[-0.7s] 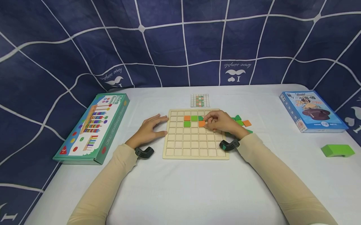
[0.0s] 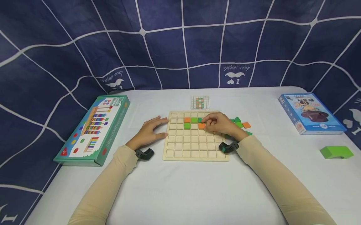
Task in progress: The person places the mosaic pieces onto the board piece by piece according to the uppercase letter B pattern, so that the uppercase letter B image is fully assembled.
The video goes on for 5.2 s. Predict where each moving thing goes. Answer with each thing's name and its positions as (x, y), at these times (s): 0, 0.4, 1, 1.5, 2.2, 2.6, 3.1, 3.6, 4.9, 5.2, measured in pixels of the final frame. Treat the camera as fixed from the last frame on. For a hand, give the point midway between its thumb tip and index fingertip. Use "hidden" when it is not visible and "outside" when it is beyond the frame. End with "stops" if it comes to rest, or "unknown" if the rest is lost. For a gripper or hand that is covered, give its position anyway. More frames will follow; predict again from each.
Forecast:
orange square tile: (246, 125) (246, 125) (246, 125) (246, 125) (246, 125) (246, 125) (245, 123) (245, 119) (222, 116) (209, 121)
right hand: (202, 126) (203, 121) (227, 116) (247, 114) (248, 123) (249, 125) (248, 124) (248, 120) (223, 119) (211, 124)

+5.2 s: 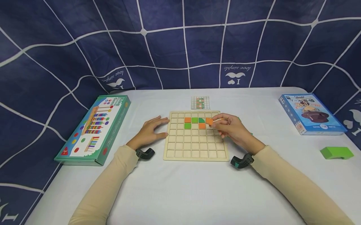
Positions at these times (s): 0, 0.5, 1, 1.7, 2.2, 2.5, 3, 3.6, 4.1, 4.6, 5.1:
orange square tile: (209, 121) (189, 127) (187, 128) (188, 131) stops
right hand: (211, 124) (190, 130) (188, 129) (188, 133) (188, 133) (187, 133) (198, 136) (222, 136) (235, 138) (240, 140) (238, 143)

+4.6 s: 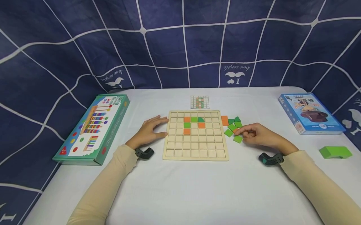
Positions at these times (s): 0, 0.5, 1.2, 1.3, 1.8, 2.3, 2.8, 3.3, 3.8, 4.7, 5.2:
light green square tile: (238, 139) (236, 141) (235, 140) (233, 139) (221, 130) (208, 128) (196, 125) (195, 130) stops
right hand: (239, 139) (238, 143) (237, 143) (236, 142) (223, 132) (209, 129) (197, 127) (195, 131) (195, 133) (207, 124) (231, 123)

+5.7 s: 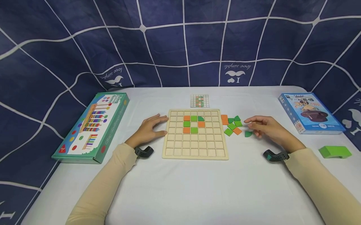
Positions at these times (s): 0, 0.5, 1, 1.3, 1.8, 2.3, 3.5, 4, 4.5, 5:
dark green quarter-circle tile: (248, 134) (248, 134) (248, 133) (247, 132) (247, 128) (238, 122) (203, 129) stops
right hand: (246, 125) (248, 131) (249, 135) (249, 132) (247, 130) (239, 123) (204, 128) (202, 130) (202, 128) (215, 125)

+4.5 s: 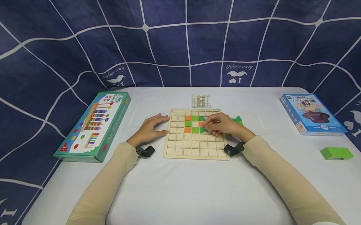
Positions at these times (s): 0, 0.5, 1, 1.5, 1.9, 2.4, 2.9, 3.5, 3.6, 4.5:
light green square tile: (230, 132) (230, 132) (230, 132) (230, 132) (230, 133) (229, 133) (229, 127) (219, 128) (216, 128) (188, 133)
right hand: (204, 128) (217, 125) (233, 125) (232, 131) (232, 133) (232, 134) (232, 130) (220, 130) (218, 130) (189, 135)

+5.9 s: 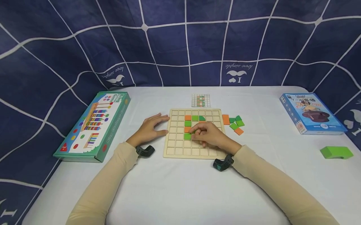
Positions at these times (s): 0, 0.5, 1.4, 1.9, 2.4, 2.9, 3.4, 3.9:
right hand: (189, 137) (199, 134) (237, 129) (244, 128) (242, 131) (240, 133) (240, 137) (239, 136)

